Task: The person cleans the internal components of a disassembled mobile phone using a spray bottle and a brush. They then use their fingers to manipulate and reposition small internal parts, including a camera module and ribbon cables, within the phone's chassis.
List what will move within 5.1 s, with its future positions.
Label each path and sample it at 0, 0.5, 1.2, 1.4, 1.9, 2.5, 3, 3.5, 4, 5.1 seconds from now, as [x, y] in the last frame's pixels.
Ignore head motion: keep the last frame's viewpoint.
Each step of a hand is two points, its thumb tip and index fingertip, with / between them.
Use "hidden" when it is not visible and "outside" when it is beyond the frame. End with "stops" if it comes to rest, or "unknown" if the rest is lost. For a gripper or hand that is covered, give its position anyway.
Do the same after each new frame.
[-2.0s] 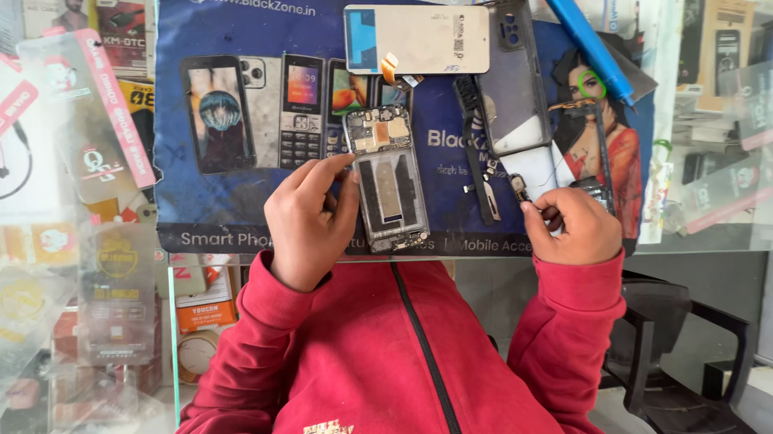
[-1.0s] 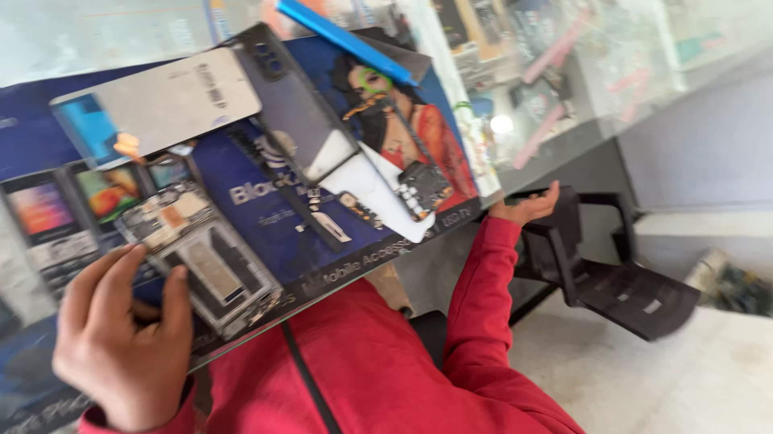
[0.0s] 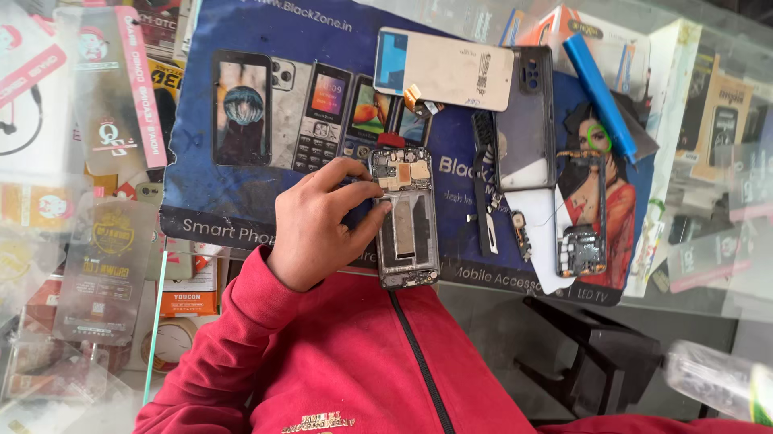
clear spray bottle: [719, 380] [463, 305] [623, 304] [558, 318] [477, 326] [472, 352] [587, 360] [481, 325] [490, 316] [479, 314]
left hand: [385, 204]/[377, 191] [372, 184]/[369, 176] [374, 181]/[372, 167] [372, 185]/[368, 174] stops
right hand: [675, 308]/outside [437, 289]/[478, 229] [468, 313]/[535, 244] [515, 316]/[604, 253] [447, 330]/[478, 287] [446, 360]/[462, 316] [519, 352]/[588, 297] [449, 326]/[488, 276] [471, 308]/[541, 258] [442, 311]/[491, 269]

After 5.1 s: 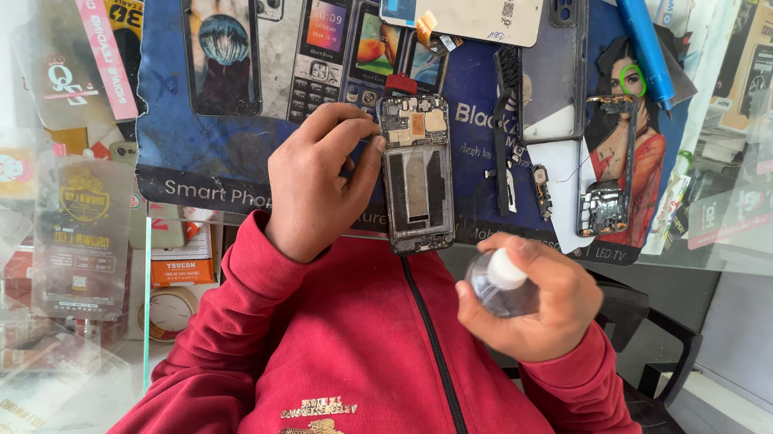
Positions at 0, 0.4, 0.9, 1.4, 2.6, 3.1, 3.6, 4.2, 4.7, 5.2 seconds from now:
clear spray bottle: [501, 283] [496, 281] [490, 278] [733, 319] hidden hidden hidden hidden hidden hidden
black cleaning brush: [507, 128] [507, 128] [507, 128] [507, 128] [507, 128] [507, 128] [507, 128] [507, 128] [507, 128] [488, 114]
small black speaker module: [542, 190] [542, 190] [542, 190] [542, 190] [542, 190] [542, 190] [542, 190] [542, 177] [562, 193] hidden
left hand: [378, 140]/[374, 130] [377, 132]/[371, 127] [379, 136]/[375, 128] [382, 120]/[382, 116] [376, 126]/[375, 117] [380, 129]/[380, 120] [423, 176]/[423, 117] [411, 219]/[405, 212] [399, 170]/[386, 156] [396, 172]/[393, 145]
right hand: [459, 279]/[518, 234] [554, 298]/[653, 249] [456, 280]/[482, 232] outside [684, 232]/[726, 247] [680, 236]/[725, 252] outside [532, 180]/[548, 159] [550, 183]/[559, 172] [493, 136]/[504, 127]

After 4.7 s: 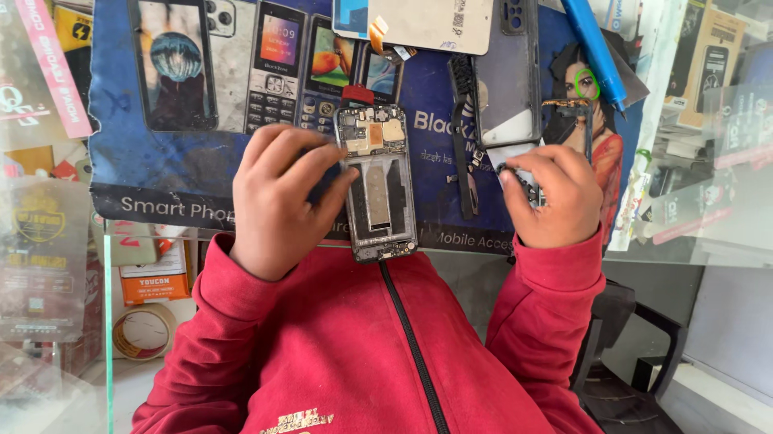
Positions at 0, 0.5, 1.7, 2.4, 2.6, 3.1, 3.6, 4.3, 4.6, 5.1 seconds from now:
opened phone chassis: [378, 182] [378, 182] [362, 162] [364, 161] [366, 163] [370, 161] [368, 163] [362, 164] [362, 158] [371, 164]
black cleaning brush: [465, 135] [440, 112] hidden [392, 98] [393, 100] [384, 135] [395, 127] [406, 96] [388, 132] [396, 130]
left hand: [353, 173]/[337, 160] [352, 175]/[345, 149] [336, 153]/[336, 126] [338, 155]/[341, 129] [338, 156]/[341, 126] [342, 150]/[337, 130] [333, 143]/[326, 137] [330, 147]/[313, 155] [322, 154]/[329, 131] [328, 150]/[331, 134]
right hand: [507, 175]/[514, 164] [449, 133]/[457, 124] [385, 113]/[391, 113] [370, 93]/[380, 90] [395, 112]/[400, 102] [388, 126]/[392, 122] [381, 128]/[388, 122] [396, 117]/[408, 128] [392, 115]/[408, 128] [390, 129]/[403, 129]

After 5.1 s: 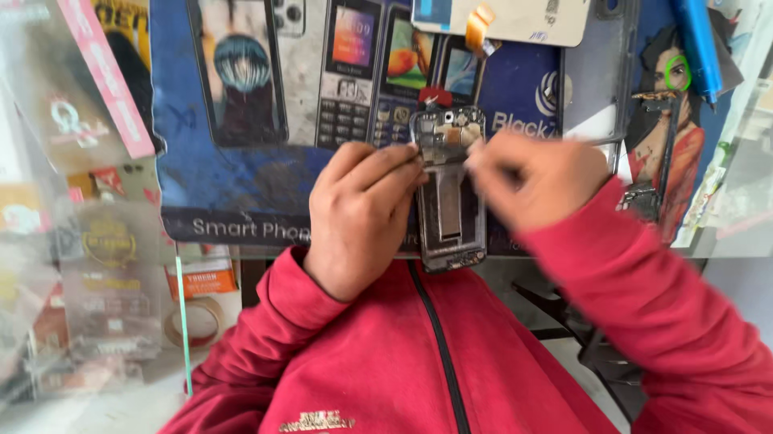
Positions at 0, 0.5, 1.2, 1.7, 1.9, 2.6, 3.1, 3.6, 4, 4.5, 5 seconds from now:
opened phone chassis: [449, 189] [444, 184] [448, 179] [439, 177] [443, 177] [422, 182] [429, 194] stops
black cleaning brush: [495, 166] [486, 120] [484, 171] [520, 135] [516, 158] [526, 110] [598, 123] stops
left hand: [409, 175]/[419, 162] [415, 178]/[424, 163] [419, 171]/[424, 157] [419, 168]/[421, 153] [417, 168]/[418, 154] [415, 176]/[420, 170] [417, 182]/[421, 176] [392, 122]/[409, 105] [518, 188]/[525, 183] [569, 188]/[569, 185] [468, 98]/[471, 83]
right hand: [473, 152]/[487, 153] [463, 117]/[479, 125] [485, 137]/[505, 154] [477, 135]/[493, 140] [484, 140]/[501, 145] [557, 153]/[555, 126] [615, 175]/[654, 111] [593, 196]/[616, 175] [576, 212]/[577, 186] [567, 174]/[560, 153] [489, 130]/[493, 113]

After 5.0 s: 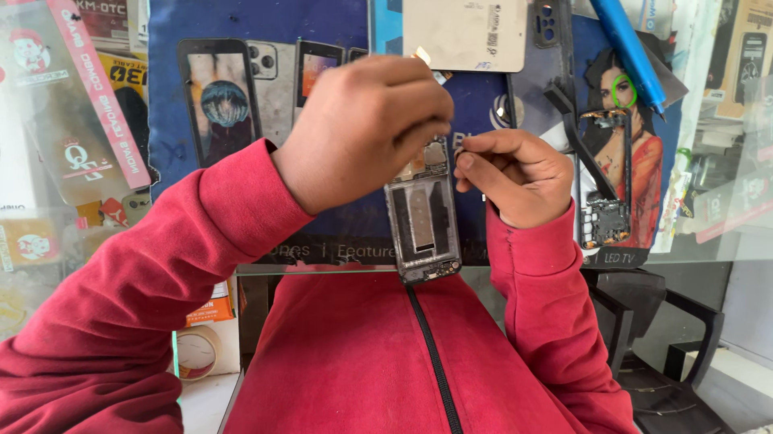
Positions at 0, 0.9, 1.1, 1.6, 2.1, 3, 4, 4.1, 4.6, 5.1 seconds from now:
opened phone chassis: [422, 207] [425, 203] [425, 205] [420, 204] [420, 209] [422, 210] [424, 220] [426, 224] [458, 262] [486, 281]
tiny camera module: [459, 142] [406, 128] [411, 129] [406, 128] hidden hidden hidden hidden hidden hidden
left hand: [438, 132]/[437, 118] [385, 135]/[396, 135] [384, 135]/[401, 135] [381, 142]/[390, 140] [374, 128]/[396, 132] [378, 136]/[406, 135] [408, 151]/[416, 133] [422, 163]/[428, 139] [476, 260]/[482, 245] [493, 289]/[501, 273]
right hand: [468, 157]/[471, 141] [428, 144]/[410, 126] [428, 147]/[412, 130] [426, 145]/[414, 131] [418, 146]/[411, 129] [440, 160]/[418, 133] [452, 175]/[435, 145] [464, 181]/[449, 153] [512, 258]/[501, 251] [504, 277]/[522, 253]

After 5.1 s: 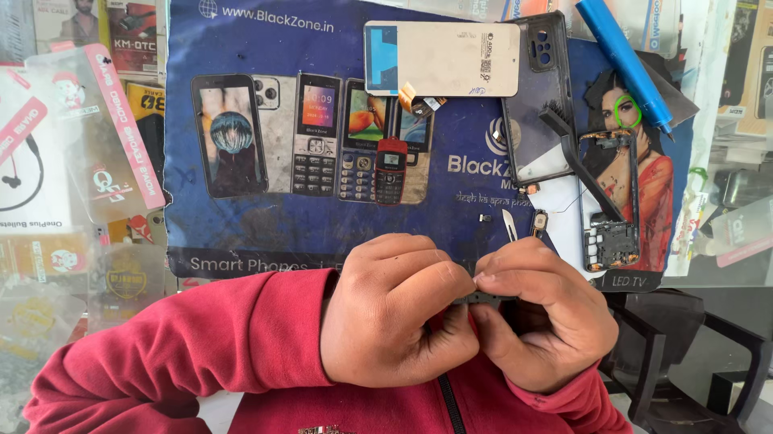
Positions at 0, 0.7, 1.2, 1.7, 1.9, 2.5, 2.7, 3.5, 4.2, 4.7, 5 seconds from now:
opened phone chassis: [481, 299] [467, 300] [470, 310] [464, 313] [467, 317] [472, 322] [477, 313] [442, 231] [408, 215] stops
left hand: [456, 310]/[458, 295] [454, 300]/[466, 284] [456, 302]/[452, 287] [453, 303]/[461, 284] [457, 306]/[464, 286] [467, 295]/[455, 290] [464, 295]/[460, 281] [429, 207]/[430, 193] [403, 152]/[406, 136] [364, 136]/[370, 132] [362, 135]/[363, 130]
right hand: [477, 297]/[490, 274] [478, 296]/[495, 275] [471, 292]/[487, 270] [473, 292]/[488, 269] [472, 291]/[491, 270] [477, 297]/[490, 275] [477, 291]/[494, 269] [550, 206]/[560, 175] [492, 226]/[496, 209] [481, 214]/[487, 207] [443, 211]/[442, 193]

